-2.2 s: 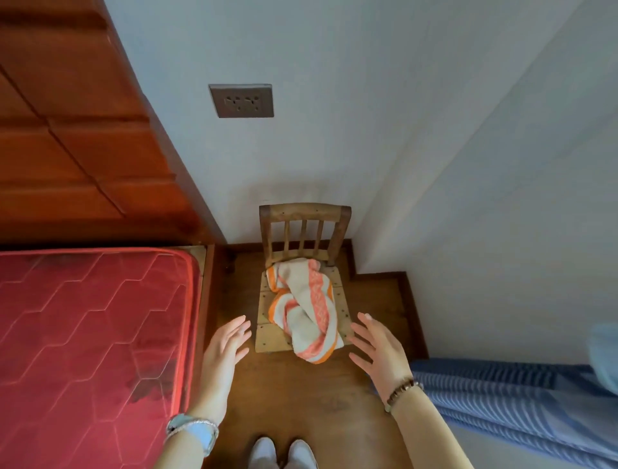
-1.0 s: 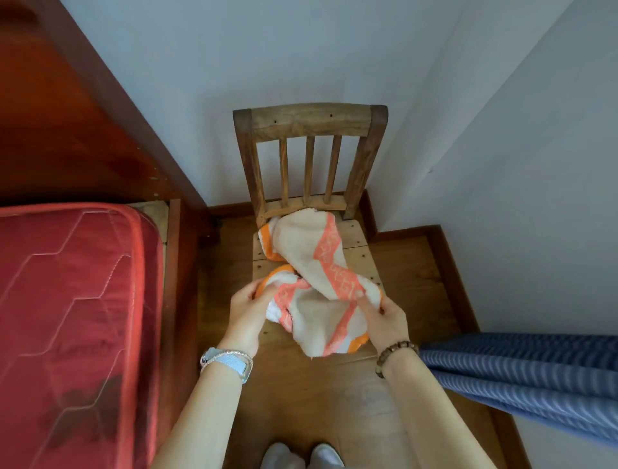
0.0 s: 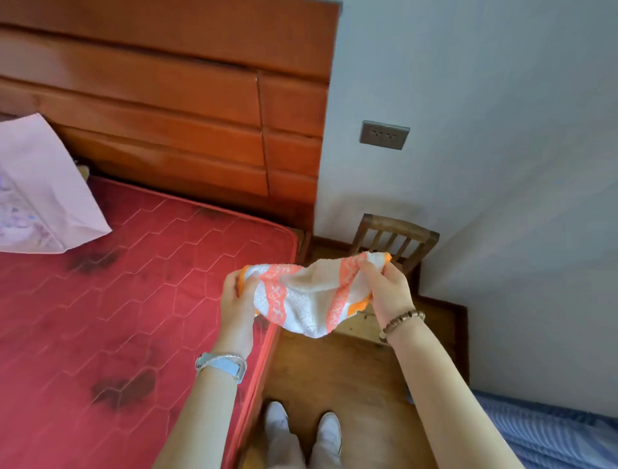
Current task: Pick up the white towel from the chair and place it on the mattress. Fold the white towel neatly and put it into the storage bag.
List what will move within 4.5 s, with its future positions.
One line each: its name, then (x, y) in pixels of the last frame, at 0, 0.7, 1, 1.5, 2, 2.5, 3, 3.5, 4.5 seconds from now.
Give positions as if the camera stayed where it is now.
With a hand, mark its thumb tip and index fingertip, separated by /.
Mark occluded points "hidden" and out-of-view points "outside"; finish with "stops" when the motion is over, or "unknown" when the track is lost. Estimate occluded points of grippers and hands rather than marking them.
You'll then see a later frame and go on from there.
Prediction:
white towel with orange stripes: (311, 293) (64, 307) (57, 337) (142, 353) (150, 350) (144, 356) (141, 354) (141, 355) outside
left hand: (257, 273)/(256, 270) outside outside (110, 419)/(106, 420) (129, 413)/(114, 419) (117, 441)/(123, 449) (111, 430)/(111, 434) (99, 448)/(107, 445) outside
right hand: (358, 257)/(360, 273) (102, 244)/(118, 250) (99, 285)/(111, 289) (175, 334)/(188, 331) (180, 333)/(184, 327) (185, 338)/(193, 338) (172, 329)/(175, 327) (192, 340)/(201, 337) outside/(0, 343)

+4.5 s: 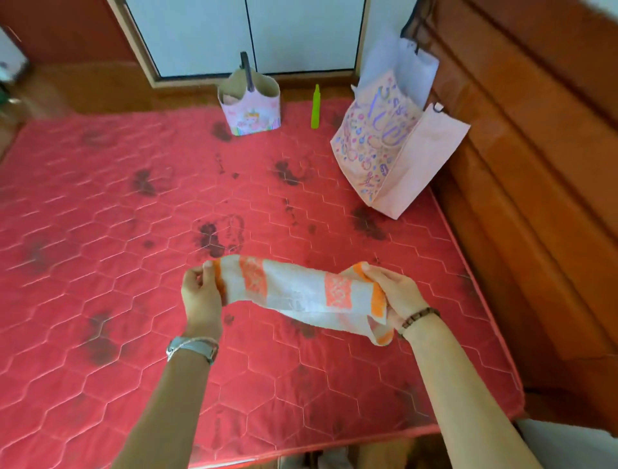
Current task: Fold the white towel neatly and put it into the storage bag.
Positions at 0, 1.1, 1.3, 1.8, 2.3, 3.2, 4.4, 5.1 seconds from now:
white towel with orange stripes: (302, 294) (223, 158) (242, 219) (262, 295) (267, 301) (269, 299) (268, 300) (272, 324)
left hand: (207, 262)/(212, 269) (65, 112)/(75, 124) (117, 208)/(125, 215) (193, 339)/(195, 328) (232, 371)/(229, 357) (234, 351)/(234, 345) (227, 333)/(226, 343) (226, 377)/(224, 384)
right hand: (359, 268)/(357, 273) (330, 117)/(328, 118) (325, 187)/(322, 187) (321, 302)/(315, 298) (326, 338)/(319, 332) (322, 333)/(318, 325) (314, 308)/(321, 313) (330, 342)/(335, 349)

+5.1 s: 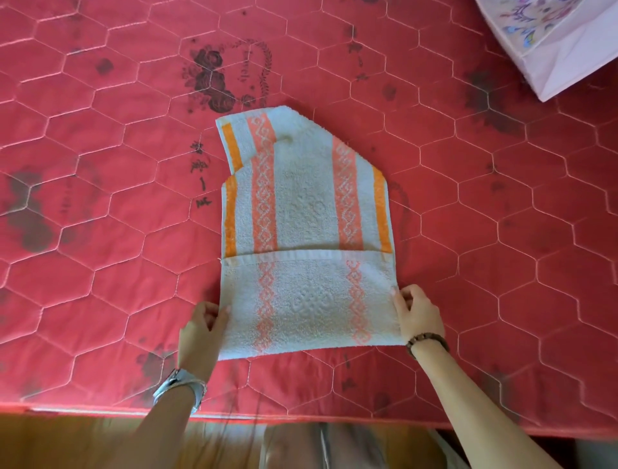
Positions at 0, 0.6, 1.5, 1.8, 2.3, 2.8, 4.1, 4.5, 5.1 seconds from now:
white towel with orange stripes: (306, 242) (309, 240) (313, 230) (313, 228) (312, 228) (314, 253) (313, 260) (313, 263) (318, 301)
left hand: (227, 307)/(223, 316) (240, 260)/(233, 269) (230, 175)/(224, 157) (235, 158)/(218, 151) (250, 255)/(232, 243) (240, 310)/(229, 304) (227, 150)/(228, 159) (212, 159)/(214, 163) (221, 288)/(230, 282)
right hand: (394, 287)/(398, 298) (389, 252)/(393, 257) (386, 173)/(376, 161) (376, 149)/(383, 155) (377, 236)/(392, 223) (396, 314)/(406, 304) (375, 135)/(379, 126) (390, 143)/(384, 137) (402, 276)/(388, 266)

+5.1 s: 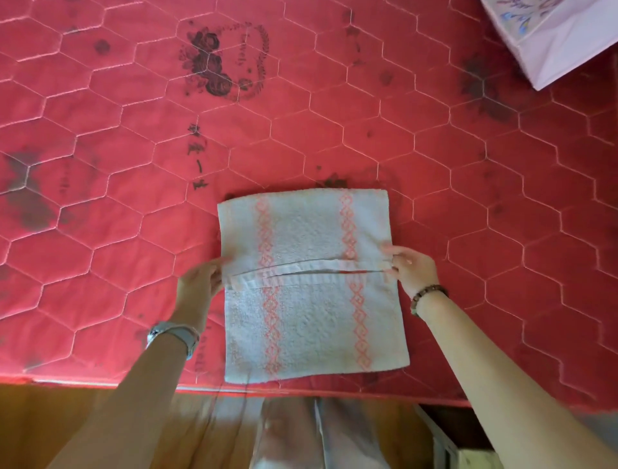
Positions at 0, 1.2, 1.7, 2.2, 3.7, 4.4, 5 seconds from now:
left hand: (217, 268)/(226, 264) (230, 230)/(227, 204) (297, 228)/(297, 202) (276, 225)/(258, 198) (297, 332)/(296, 301) (242, 384)/(253, 336) (233, 361)/(242, 358)
right hand: (393, 260)/(380, 250) (383, 216)/(378, 191) (326, 225)/(322, 195) (337, 221)/(350, 193) (333, 329)/(341, 295) (379, 375)/(374, 332) (399, 364)/(388, 346)

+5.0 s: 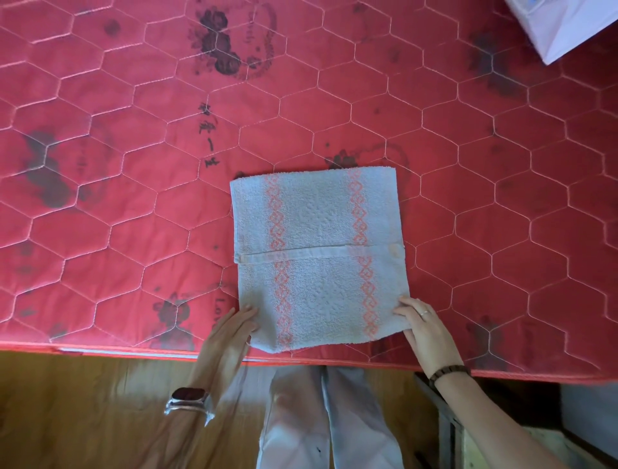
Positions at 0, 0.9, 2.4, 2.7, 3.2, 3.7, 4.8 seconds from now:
white towel with orange stripes: (319, 256) (317, 220) (318, 220) (317, 223) (317, 223) (318, 223) (362, 218)
left hand: (247, 330)/(255, 329) (230, 203)/(233, 220) (304, 229)/(288, 196) (278, 231)/(253, 202) (243, 241)/(221, 228) (255, 240)/(250, 227) (344, 238)/(334, 206)
right hand: (406, 334)/(396, 317) (400, 188)/(398, 193) (332, 230)/(338, 198) (358, 231)/(371, 199) (327, 236)/(331, 207) (300, 233)/(312, 207) (396, 212)/(392, 199)

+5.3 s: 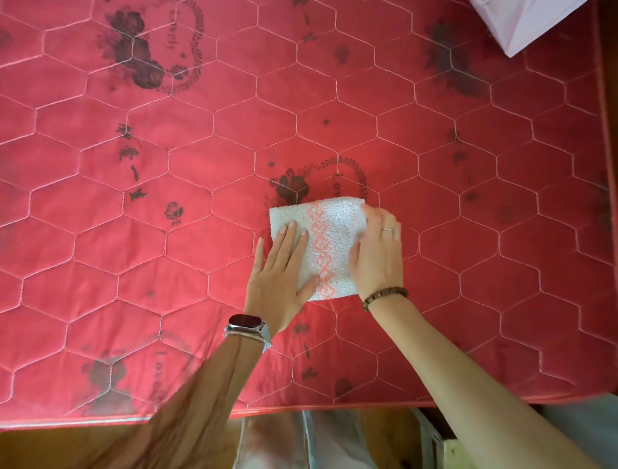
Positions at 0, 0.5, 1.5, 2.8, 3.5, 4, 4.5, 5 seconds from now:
white towel with orange stripes: (321, 250) (316, 247) (322, 250) (283, 258) hidden hidden hidden hidden
left hand: (317, 272)/(300, 233) (328, 262)/(293, 211) (287, 244)/(289, 250) (28, 193)/(120, 235) unknown
right hand: (361, 240)/(363, 206) (322, 238)/(330, 203) (361, 230)/(366, 225) unknown

